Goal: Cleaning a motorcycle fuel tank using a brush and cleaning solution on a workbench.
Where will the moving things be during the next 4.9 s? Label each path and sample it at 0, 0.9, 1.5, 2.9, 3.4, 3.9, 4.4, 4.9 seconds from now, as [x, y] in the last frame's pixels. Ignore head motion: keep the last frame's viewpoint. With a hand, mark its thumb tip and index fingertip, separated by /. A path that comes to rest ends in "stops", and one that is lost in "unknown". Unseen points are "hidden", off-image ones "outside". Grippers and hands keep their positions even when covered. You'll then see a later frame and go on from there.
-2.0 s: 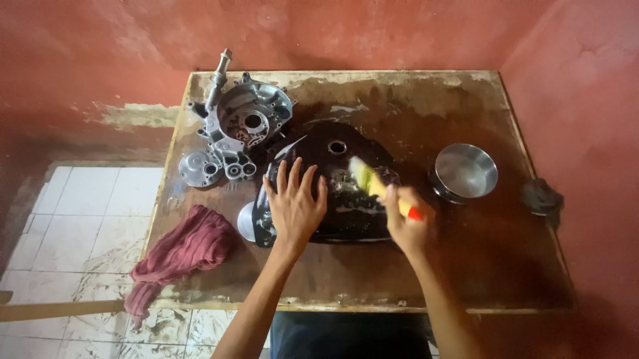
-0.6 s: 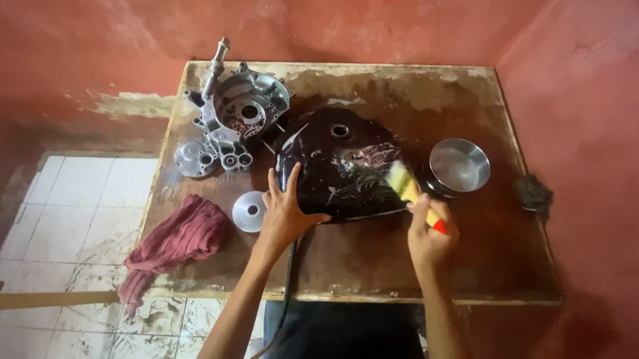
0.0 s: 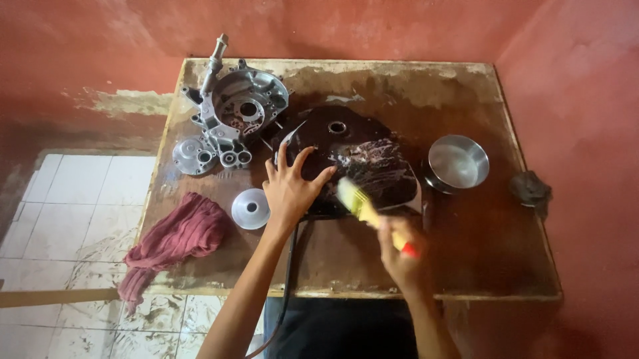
yellow paintbrush with red tip: [372, 216] [417, 220] [413, 218] [403, 182] [371, 200] [383, 187] [396, 176] [384, 197]
left hand: [333, 172]/[311, 149] [335, 171]/[313, 148] [335, 170]/[312, 146] [317, 161]/[311, 147] stops
right hand: [382, 223]/[382, 224] [432, 226]/[426, 229] [417, 225]/[416, 227] [407, 186]/[405, 190] [373, 202]/[371, 204] [386, 188]/[385, 190] [396, 179]/[395, 181] [392, 202]/[390, 204]

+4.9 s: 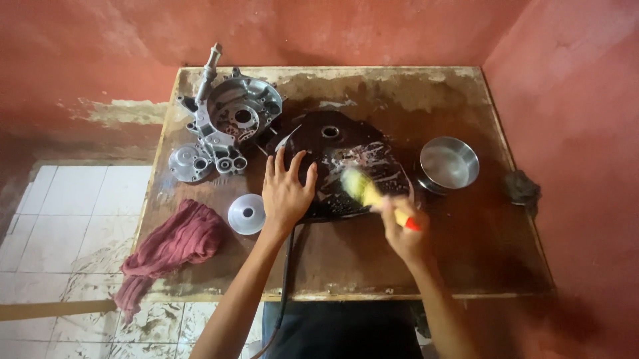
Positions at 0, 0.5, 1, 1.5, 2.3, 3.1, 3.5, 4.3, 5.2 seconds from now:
yellow paintbrush with red tip: [378, 199] [388, 195] [418, 185] [391, 198] [381, 203] [378, 202] [387, 202] [392, 198] [371, 178]
left hand: [314, 167]/[302, 151] [313, 169]/[301, 154] [314, 167]/[302, 151] [314, 169]/[302, 153] [313, 167]/[301, 151] [314, 169]/[301, 153] [314, 167]/[302, 152] [314, 167]/[302, 152] [301, 166]/[292, 150]
right hand: [386, 204]/[385, 206] [399, 195]/[394, 200] [423, 187]/[418, 192] [397, 203]/[394, 206] [391, 209]/[387, 210] [392, 206]/[390, 210] [396, 206]/[393, 210] [399, 198]/[398, 201] [372, 183]/[375, 187]

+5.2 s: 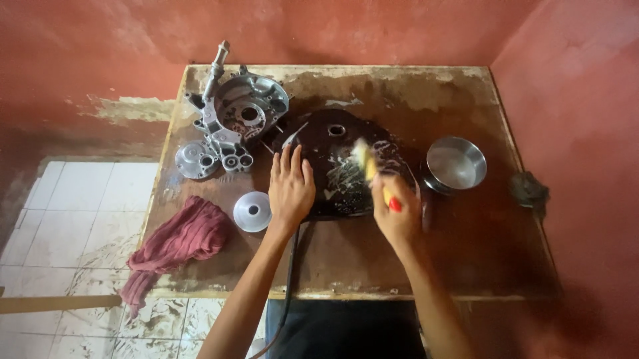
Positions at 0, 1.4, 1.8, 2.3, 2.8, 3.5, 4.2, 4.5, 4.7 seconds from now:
yellow paintbrush with red tip: [375, 177] [339, 160] [344, 162] [355, 187] [414, 182] [397, 205] [394, 223] [386, 228] [428, 203]
right hand: [376, 182]/[379, 185] [337, 171]/[342, 172] [344, 166]/[347, 168] [362, 184]/[357, 189] [420, 181]/[415, 184] [403, 207]/[399, 210] [401, 229]/[402, 228] [398, 232]/[396, 236] [432, 204]/[427, 209]

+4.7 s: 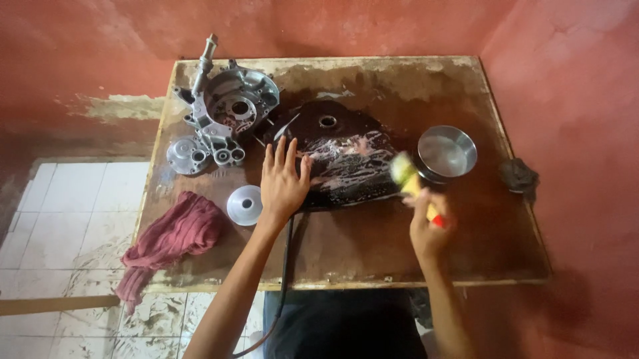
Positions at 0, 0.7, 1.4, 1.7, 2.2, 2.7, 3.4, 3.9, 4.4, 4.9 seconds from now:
yellow paintbrush with red tip: [418, 191] [409, 151] [382, 139] [386, 126] [351, 136] [399, 140] [401, 156] [387, 179] [397, 177] [374, 186]
right hand: [422, 193]/[418, 198] [414, 146]/[411, 152] [382, 137]/[384, 141] [382, 118]/[385, 126] [356, 125]/[354, 134] [402, 129]/[399, 136] [415, 147]/[409, 150] [394, 177]/[388, 185] [409, 172]/[399, 178] [385, 190]/[380, 193]

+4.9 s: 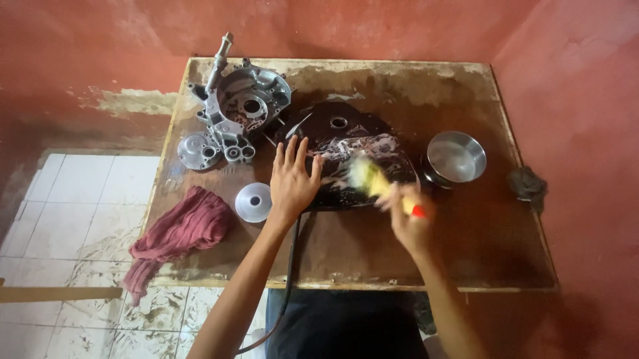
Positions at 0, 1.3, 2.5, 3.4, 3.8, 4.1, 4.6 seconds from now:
yellow paintbrush with red tip: [384, 188] [381, 178] [363, 195] [350, 215] [386, 216] [374, 230] [431, 216]
left hand: [318, 159]/[303, 139] [312, 155]/[304, 137] [312, 163]/[302, 146] [310, 165]/[304, 149] [310, 162]/[303, 146] stops
right hand: [395, 192]/[390, 195] [387, 176]/[380, 183] [368, 194]/[363, 201] [359, 220]/[355, 221] [397, 222]/[393, 222] [387, 238]/[382, 238] [437, 218]/[430, 219]

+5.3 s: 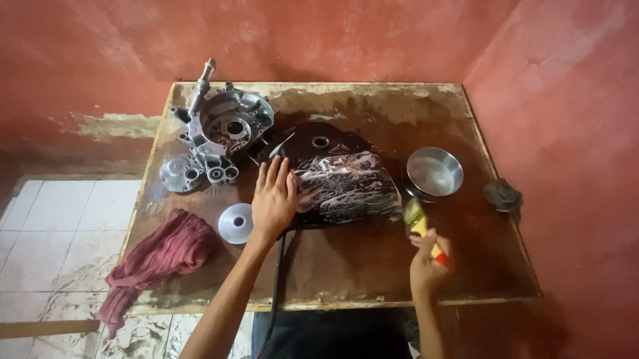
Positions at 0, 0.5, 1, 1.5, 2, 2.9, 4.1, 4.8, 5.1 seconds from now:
yellow paintbrush with red tip: [424, 231] [410, 228] [386, 213] [359, 218] [309, 234] [348, 217] [461, 186] [381, 178] [347, 162]
left hand: [292, 176]/[285, 161] [293, 176]/[285, 160] [294, 180]/[289, 168] [287, 187]/[291, 167] [267, 186]/[263, 175] [261, 187]/[269, 184] [287, 169]/[279, 158] stops
right hand: [429, 232]/[424, 233] [424, 229]/[414, 231] [392, 220]/[392, 221] [364, 221]/[360, 222] [313, 240]/[313, 242] [350, 228]/[348, 226] [471, 176]/[468, 184] [406, 173]/[398, 175] [356, 157]/[351, 164]

